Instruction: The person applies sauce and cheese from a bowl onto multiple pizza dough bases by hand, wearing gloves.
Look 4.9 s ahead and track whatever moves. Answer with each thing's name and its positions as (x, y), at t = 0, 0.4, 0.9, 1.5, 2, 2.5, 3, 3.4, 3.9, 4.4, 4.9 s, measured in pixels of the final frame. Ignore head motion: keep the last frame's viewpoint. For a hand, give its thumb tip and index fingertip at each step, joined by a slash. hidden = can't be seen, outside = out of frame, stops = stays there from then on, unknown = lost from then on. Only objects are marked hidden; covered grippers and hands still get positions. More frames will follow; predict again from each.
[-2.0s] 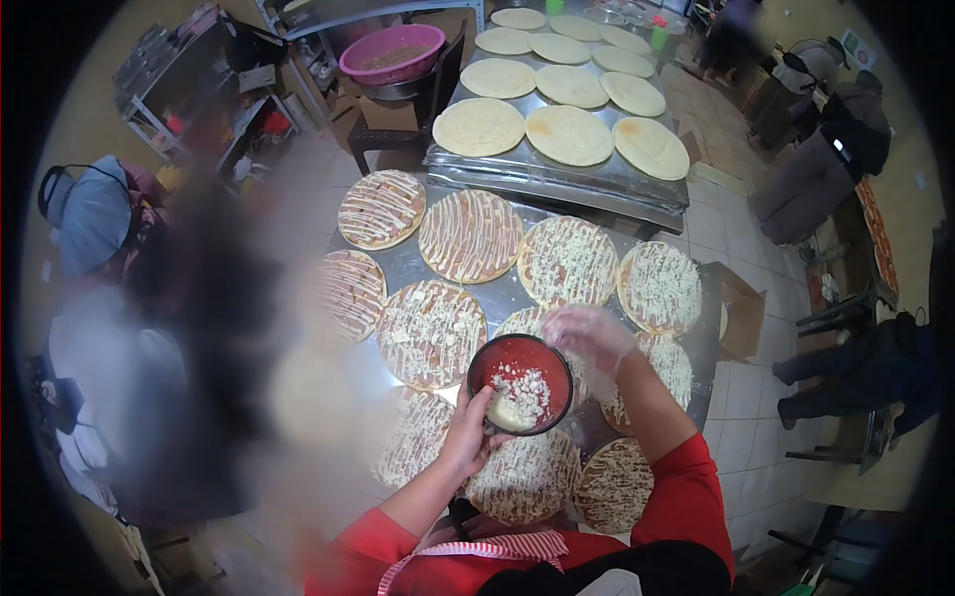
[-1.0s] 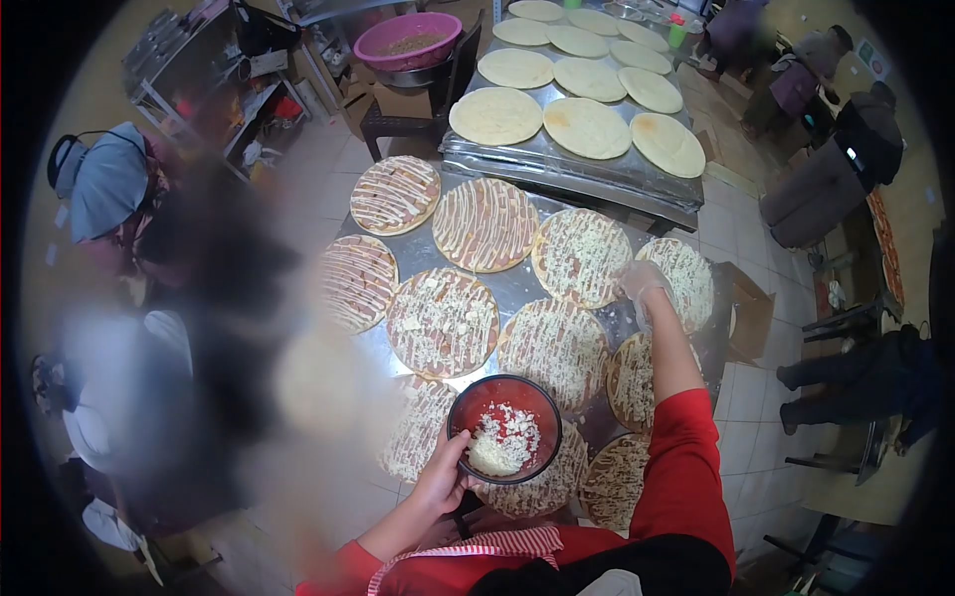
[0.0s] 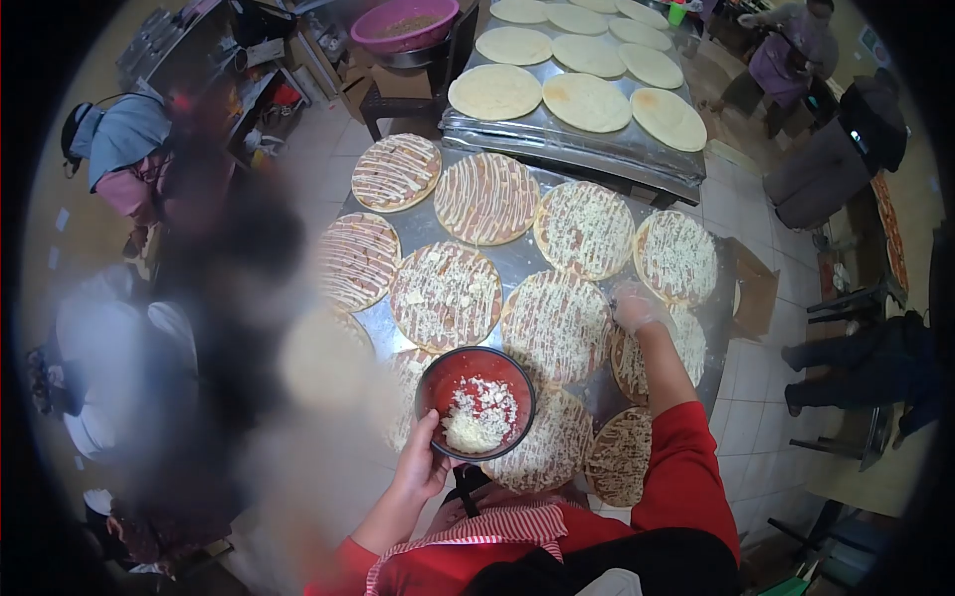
red and black bowl: (476, 404) (455, 424) (446, 477) (409, 495) (410, 501) (377, 518) (352, 529) (343, 524) (308, 457) (288, 381) (245, 338)
left hand: (429, 411)/(451, 406) (413, 435)/(424, 420) (406, 483)/(412, 464) (370, 503)/(383, 490) (377, 510)/(377, 481) (353, 533)/(344, 496) (332, 539)/(322, 510) (312, 534)/(315, 509) (274, 465)/(290, 451) (256, 384)/(273, 375) (219, 339)/(236, 338)
right hand: (610, 306)/(618, 295) (599, 290)/(597, 288) (599, 394)/(598, 384) (596, 399)/(591, 386) (460, 491)/(457, 481) (365, 554)/(376, 537) (345, 554)/(349, 534) (329, 543)/(324, 524) (281, 481)/(286, 465) (277, 367)/(267, 349) (325, 266)/(332, 257)

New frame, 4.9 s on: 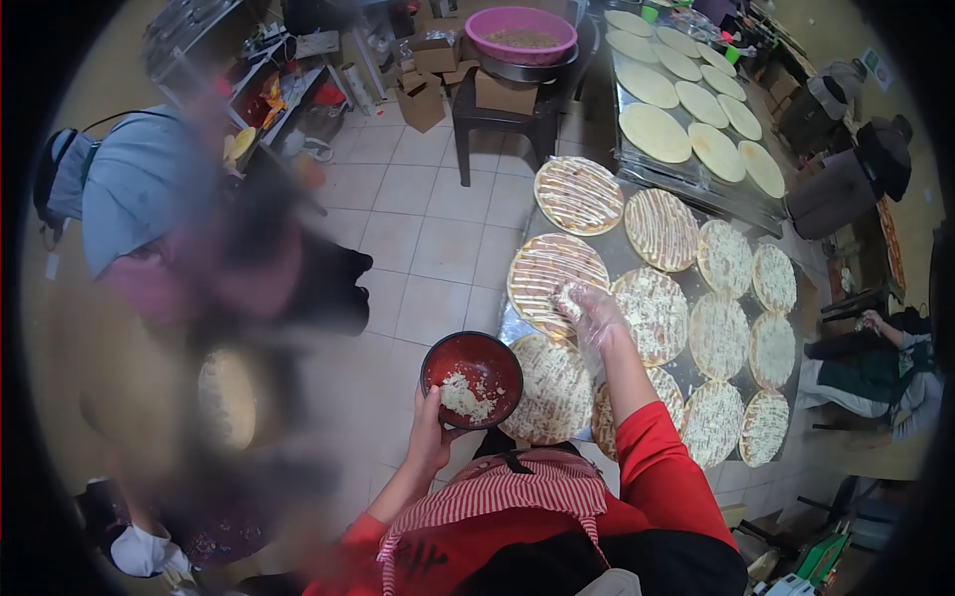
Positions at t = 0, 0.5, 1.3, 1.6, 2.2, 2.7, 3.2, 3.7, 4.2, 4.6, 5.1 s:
red and black bowl: (472, 380) (440, 369) (440, 368) (449, 367) (446, 372) (456, 368) (469, 365) (518, 350) (509, 358) (523, 360) (461, 357)
left hand: (433, 388)/(441, 381) (405, 375)/(411, 365) (404, 373)/(412, 367) (412, 370)/(420, 364) (410, 377)/(417, 370) (419, 371)/(428, 365) (433, 366)/(441, 360) (481, 347)/(477, 321) (492, 361)/(476, 331) (501, 356)/(491, 336) (421, 351)/(434, 349)
right hand: (571, 291)/(568, 281) (535, 270)/(542, 258) (575, 234)/(580, 228) (567, 252)/(572, 246) (588, 237)/(594, 235) (594, 262)/(600, 262) (599, 273)/(598, 271) (503, 370)/(496, 356) (494, 384)/(492, 365) (517, 357)/(515, 339) (585, 289)/(586, 288)

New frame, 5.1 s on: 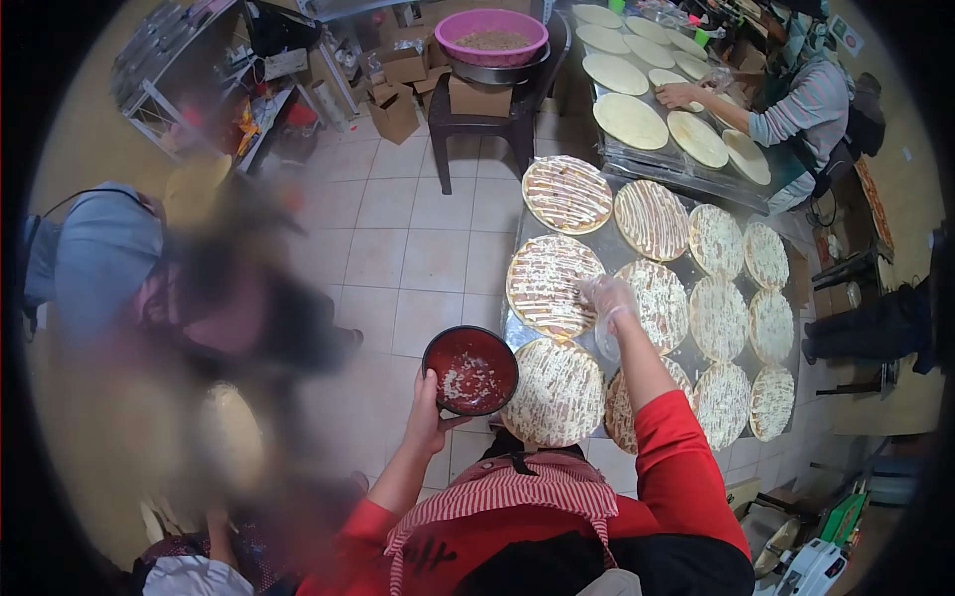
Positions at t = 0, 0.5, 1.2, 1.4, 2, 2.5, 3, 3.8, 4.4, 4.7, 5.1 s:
red and black bowl: (470, 371) (471, 370) (463, 378) (463, 380) (454, 384) (452, 380) (467, 371) (536, 373) (468, 385) (478, 381) (523, 380)
left hand: (430, 370)/(441, 366) (427, 369)/(441, 366) (419, 382)/(434, 377) (418, 382)/(432, 378) (410, 387)/(425, 382) (411, 382)/(423, 377) (431, 373)/(436, 366) (513, 384)/(496, 353) (426, 390)/(436, 384) (437, 385)/(443, 377) (490, 379)/(491, 359)
right hand: (584, 288)/(584, 287) (589, 305)/(590, 302) (568, 308)/(580, 303) (575, 316)/(584, 311) (540, 295)/(548, 294) (534, 259)/(543, 260) (578, 272)/(578, 257) (498, 378)/(488, 374) (573, 261)/(573, 265) (590, 263)/(584, 264) (538, 383)/(527, 369)

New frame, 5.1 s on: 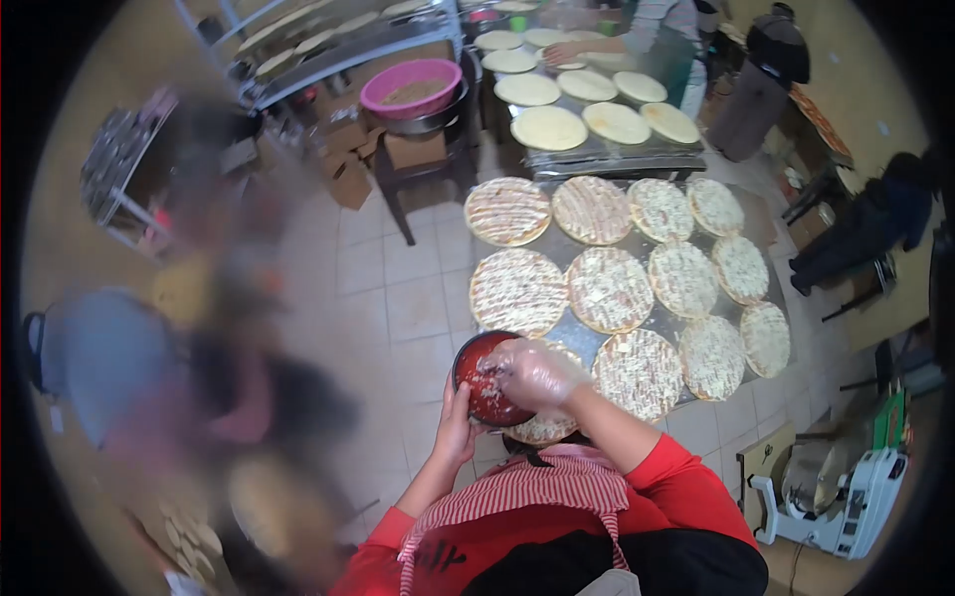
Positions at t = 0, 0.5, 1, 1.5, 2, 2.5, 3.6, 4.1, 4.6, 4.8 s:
red and black bowl: (495, 378) (581, 407) (734, 501) (771, 561) outside hidden hidden hidden hidden hidden
left hand: (464, 382)/(465, 368) (553, 406)/(556, 394) (737, 486)/(733, 473) (791, 543)/(778, 546) outside unknown
right hand: (502, 373)/(491, 364) (617, 425)/(606, 412) (749, 534)/(749, 528) (775, 574)/(767, 569) outside unknown

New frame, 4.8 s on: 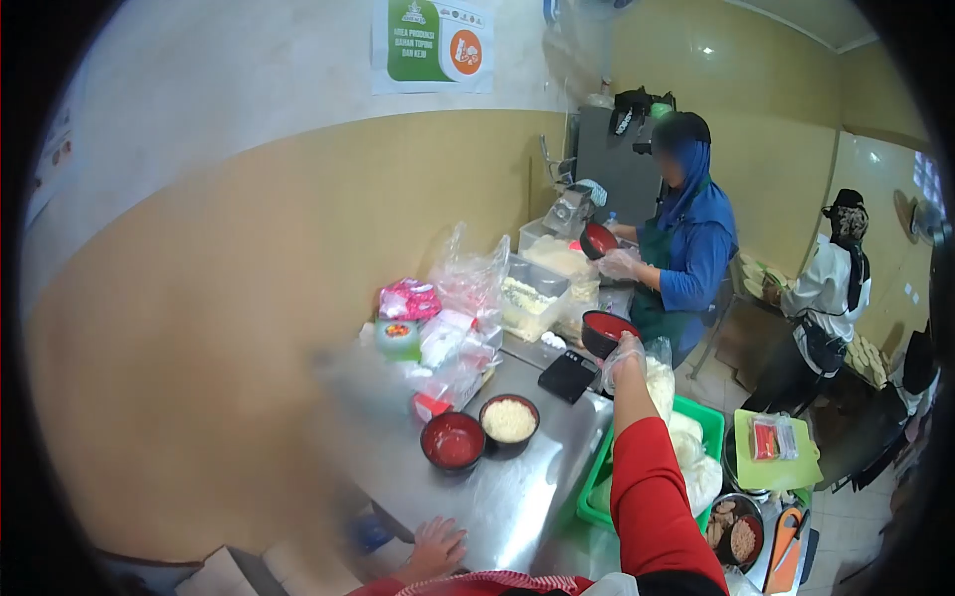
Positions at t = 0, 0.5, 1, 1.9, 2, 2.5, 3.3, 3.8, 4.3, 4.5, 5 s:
red and black bowl: (609, 335) (611, 310) (593, 310) (582, 301) (581, 297) (584, 306) outside hidden hidden hidden hidden
left hand: (463, 548)/(459, 531) (461, 510)/(466, 498) (464, 508)/(467, 495) (474, 504)/(474, 491) (474, 501)/(474, 488) (476, 498)/(475, 485) (595, 584)/(598, 591) unknown
right hand: (623, 329)/(618, 332) (625, 306)/(620, 311) (608, 305)/(603, 311) (596, 298)/(588, 304) (596, 292)/(588, 299) (601, 306)/(589, 307) outside unknown

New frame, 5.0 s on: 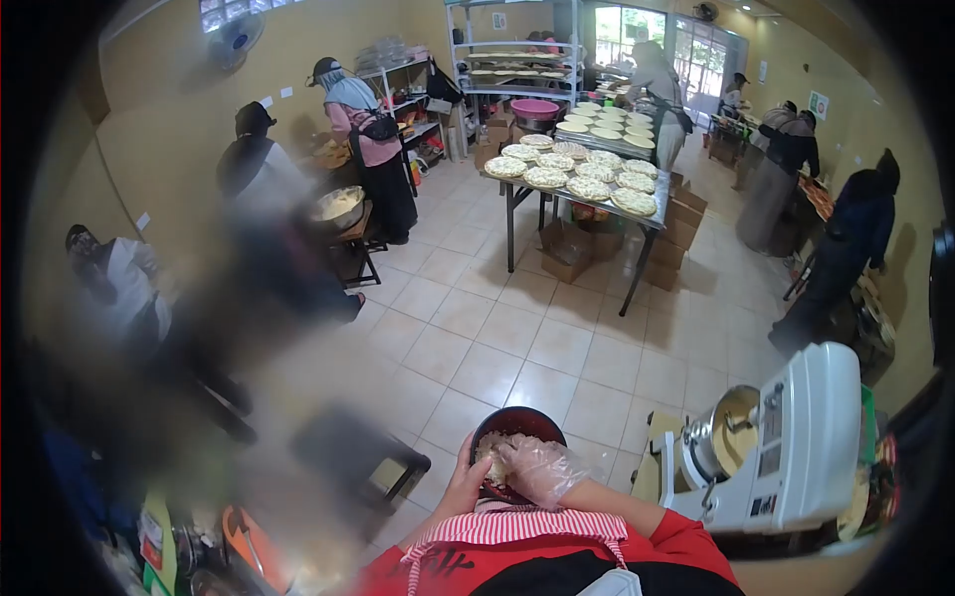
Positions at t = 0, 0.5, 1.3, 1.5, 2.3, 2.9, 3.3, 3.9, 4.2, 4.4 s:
red and black bowl: (516, 453) (497, 257) (525, 157) (525, 152) (522, 146) (520, 153) (521, 149) (521, 146) (525, 143) (533, 139)
left hand: (488, 461)/(482, 436) (480, 250)/(474, 252) (514, 151)/(512, 158) (514, 146)/(514, 152) (511, 140)/(512, 146) (509, 147)/(508, 153) (510, 144)/(509, 149) (511, 141)/(510, 146) (516, 138)/(514, 143) (525, 135)/(522, 140)
right hand: (512, 477)/(506, 452) (504, 253)/(498, 250) (529, 138)/(527, 140) (547, 133)/(546, 136) (576, 150)/(575, 152) (567, 141)/(567, 142) (566, 141)/(569, 143) (562, 141)/(564, 144) stops

